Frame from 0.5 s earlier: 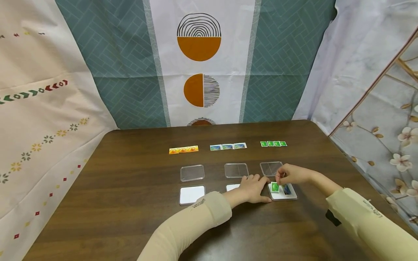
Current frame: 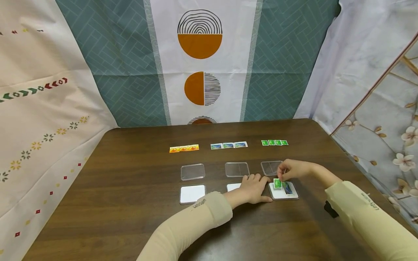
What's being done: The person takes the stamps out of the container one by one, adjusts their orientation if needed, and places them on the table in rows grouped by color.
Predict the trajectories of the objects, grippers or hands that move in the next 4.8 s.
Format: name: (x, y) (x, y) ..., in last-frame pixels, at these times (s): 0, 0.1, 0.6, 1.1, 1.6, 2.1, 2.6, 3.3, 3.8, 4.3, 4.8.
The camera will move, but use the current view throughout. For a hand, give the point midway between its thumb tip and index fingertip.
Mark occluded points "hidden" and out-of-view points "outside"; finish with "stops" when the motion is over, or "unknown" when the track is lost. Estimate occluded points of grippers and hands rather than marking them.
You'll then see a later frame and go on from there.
small green stamp: (278, 184) (278, 182) (278, 169) (268, 151) (258, 143) stops
right hand: (280, 181) (281, 179) (281, 166) (269, 148) (261, 141) (259, 140) (259, 141) (261, 140) (270, 145) (277, 150) (285, 170)

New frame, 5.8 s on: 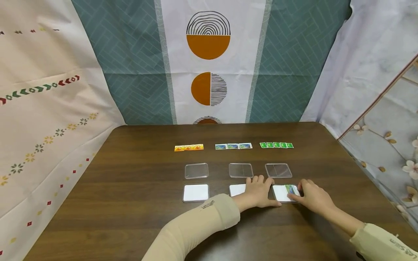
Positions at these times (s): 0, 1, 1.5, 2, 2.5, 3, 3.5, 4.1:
blue-green landscape stamp: (291, 191) (291, 189) (293, 185) (294, 178) (293, 174) (285, 168) (271, 159) (252, 153)
left hand: (276, 195) (276, 195) (276, 194) (276, 194) (274, 191) (252, 187) (222, 179) (187, 178)
right hand: (293, 195) (293, 193) (293, 188) (296, 182) (295, 174) (288, 165) (273, 157) (253, 150)

